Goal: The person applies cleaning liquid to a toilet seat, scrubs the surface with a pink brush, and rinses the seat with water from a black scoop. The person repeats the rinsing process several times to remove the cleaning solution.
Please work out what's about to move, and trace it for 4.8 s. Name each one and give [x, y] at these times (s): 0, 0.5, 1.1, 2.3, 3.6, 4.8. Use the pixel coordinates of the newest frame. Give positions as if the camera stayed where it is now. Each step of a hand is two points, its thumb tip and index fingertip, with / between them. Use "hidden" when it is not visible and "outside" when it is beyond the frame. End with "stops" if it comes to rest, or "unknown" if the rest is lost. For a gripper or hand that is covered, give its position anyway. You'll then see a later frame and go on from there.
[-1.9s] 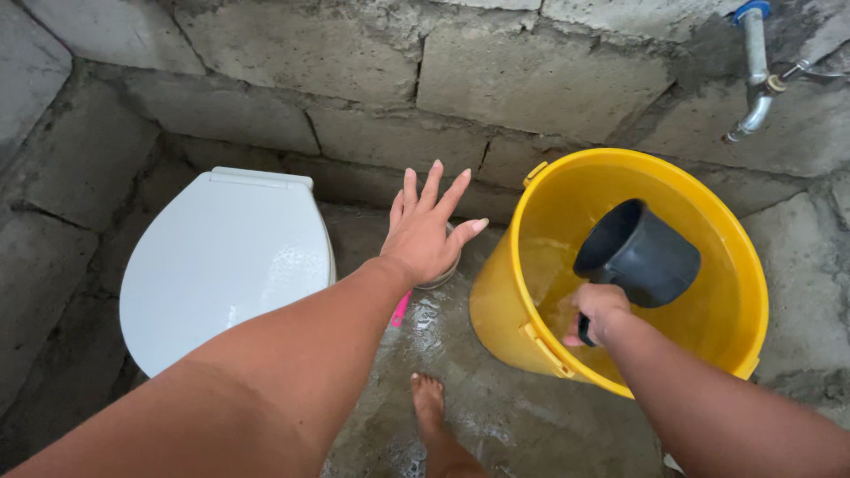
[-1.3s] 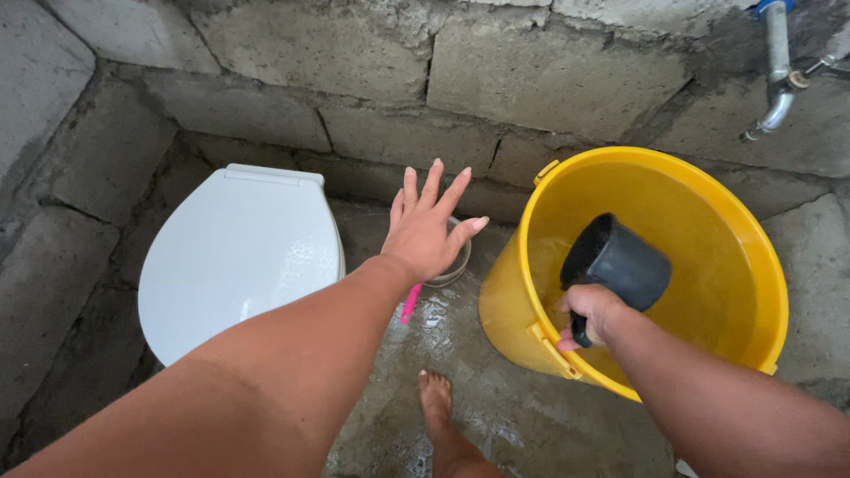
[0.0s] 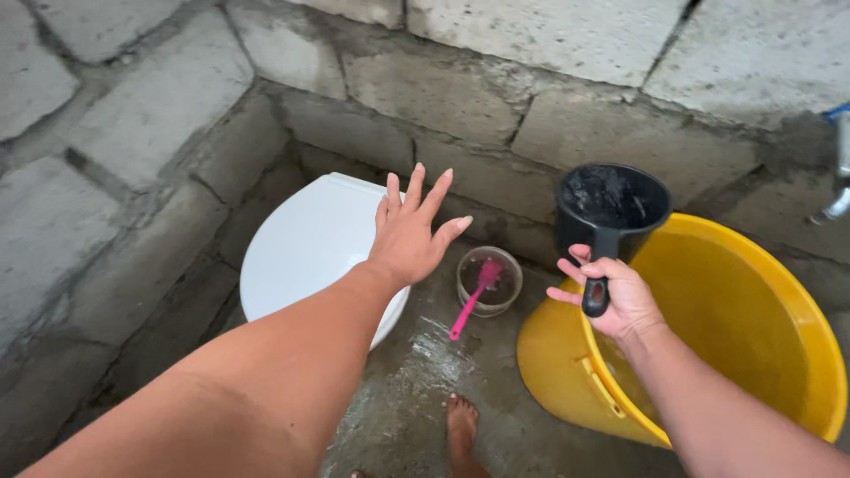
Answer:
black plastic water scoop: [611, 216] [477, 200] [420, 167] [397, 164] [412, 145] [365, 114]
left hand: [465, 223]/[447, 174] [367, 224]/[342, 174] [306, 215]/[275, 167] unknown
right hand: [589, 272]/[581, 250] [479, 258]/[468, 244] [423, 227]/[418, 217] [407, 238]/[401, 225] [403, 211]/[409, 204] [358, 184]/[367, 178]

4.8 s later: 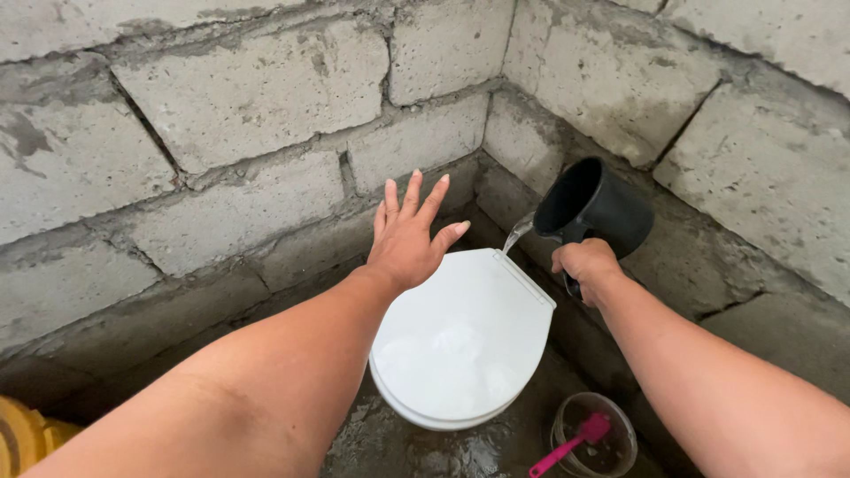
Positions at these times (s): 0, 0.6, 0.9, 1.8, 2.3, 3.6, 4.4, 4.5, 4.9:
black plastic water scoop: [594, 210] [577, 207] [566, 219] [562, 235] [566, 238] [709, 334] [815, 426] [829, 445] outside
left hand: [463, 227]/[446, 180] [450, 235]/[431, 188] [454, 243]/[435, 195] [468, 261]/[451, 206] [479, 272]/[465, 216] [551, 310]/[544, 250] [639, 344]/[636, 276] [652, 351]/[650, 281] [690, 364]/[686, 294]
right hand: [556, 263]/[563, 261] [543, 267]/[547, 265] [539, 293]/[544, 290] [546, 323]/[547, 318] [553, 339]/[554, 320] [645, 416]/[653, 404] outside outside outside

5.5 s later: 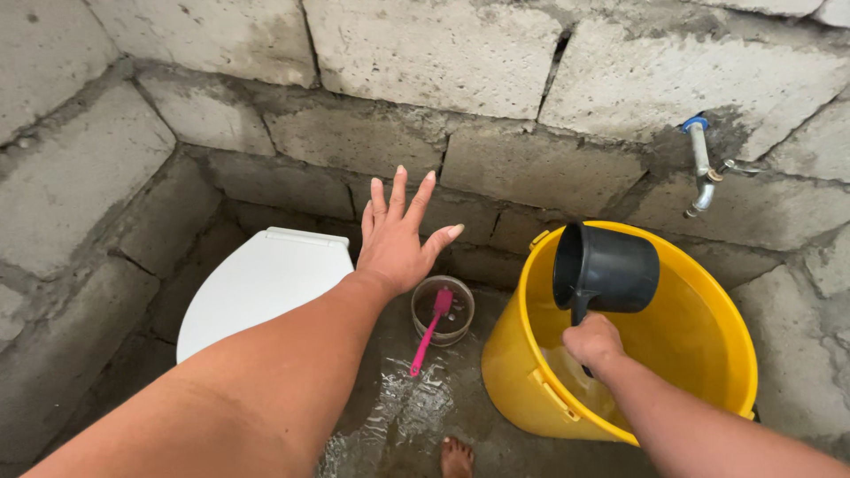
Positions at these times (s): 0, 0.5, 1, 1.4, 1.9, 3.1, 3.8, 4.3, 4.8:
black plastic water scoop: [604, 270] [636, 300] [636, 315] [610, 310] [577, 305] [553, 212] [418, 184] [338, 169] [318, 154]
left hand: [456, 231]/[429, 175] [475, 236]/[449, 184] [473, 225]/[444, 177] [462, 223]/[434, 177] [442, 227]/[410, 184] [358, 230]/[317, 175] [258, 239]/[202, 183] [214, 242]/[150, 185] [182, 234]/[113, 179]
right hand: [575, 335]/[575, 334] [594, 351]/[607, 354] [592, 358]/[599, 362] [574, 357]/[573, 356] [559, 328]/[555, 325] [539, 256]/[531, 240] [424, 238]/[417, 226] [345, 223]/[339, 212] [319, 204]/[317, 198]

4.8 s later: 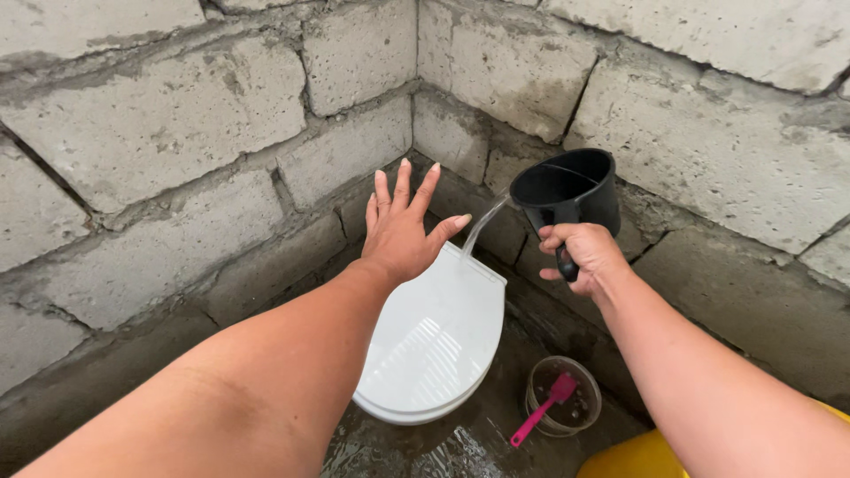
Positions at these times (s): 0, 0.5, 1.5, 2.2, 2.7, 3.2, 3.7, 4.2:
black plastic water scoop: [566, 197] [549, 194] [533, 194] [535, 198] [526, 198] [531, 198] [542, 208] [559, 212]
left hand: [464, 221]/[435, 168] [453, 222]/[423, 168] [442, 230]/[408, 173] [429, 232]/[394, 175] [429, 231]/[394, 175] [425, 234]/[388, 179] [432, 233]/[398, 179] [445, 238]/[411, 181]
right hand: [547, 237]/[545, 231] [537, 244]/[533, 239] [524, 258]/[519, 254] [526, 264]/[521, 256] [520, 279]/[514, 269] [518, 264]/[514, 258] [527, 283]/[524, 280] [538, 286]/[535, 277]

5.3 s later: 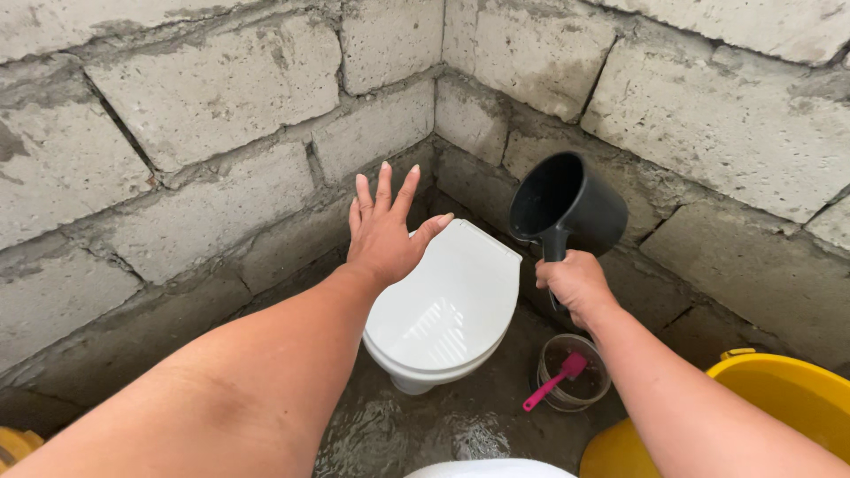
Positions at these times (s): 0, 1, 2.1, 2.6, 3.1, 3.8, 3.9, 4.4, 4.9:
black plastic water scoop: [567, 207] [573, 210] [558, 189] [544, 187] [536, 180] [641, 250] [650, 262] [695, 306] [741, 336]
right hand: [539, 272]/[540, 273] [541, 276]/[546, 279] [534, 270]/[541, 271] [530, 272]/[536, 267] [531, 278]/[533, 263] [584, 308]/[587, 311] [592, 317]/[599, 322] [628, 351]/[636, 357] [665, 374]/[671, 381]

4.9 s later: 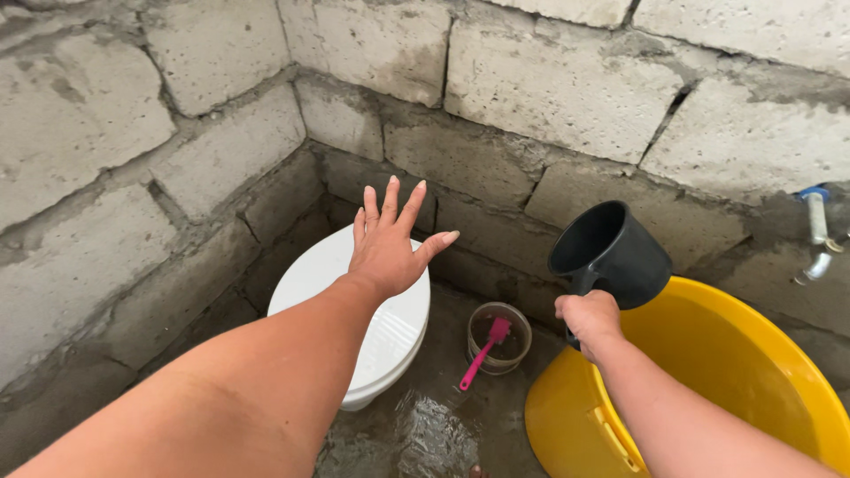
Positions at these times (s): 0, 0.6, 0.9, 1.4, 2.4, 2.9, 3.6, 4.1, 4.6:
black plastic water scoop: [610, 256] [637, 282] [664, 296] [705, 328] [749, 389] [743, 412] [708, 382] [676, 358] [674, 333]
left hand: [452, 236]/[420, 182] [484, 237]/[453, 182] [512, 238]/[484, 183] [561, 250]/[536, 195] [617, 282]/[596, 227] [625, 278]/[605, 224] [616, 266]/[595, 215] [577, 250]/[555, 202] [567, 243]/[543, 196]
right hand: [561, 307]/[567, 311] [585, 327]/[592, 333] [610, 342]/[617, 348] [645, 370]/[651, 378] [693, 397]/[688, 392] [683, 413]/[679, 410] [655, 391]/[648, 385] [626, 366]/[621, 363] [647, 345]/[640, 337]

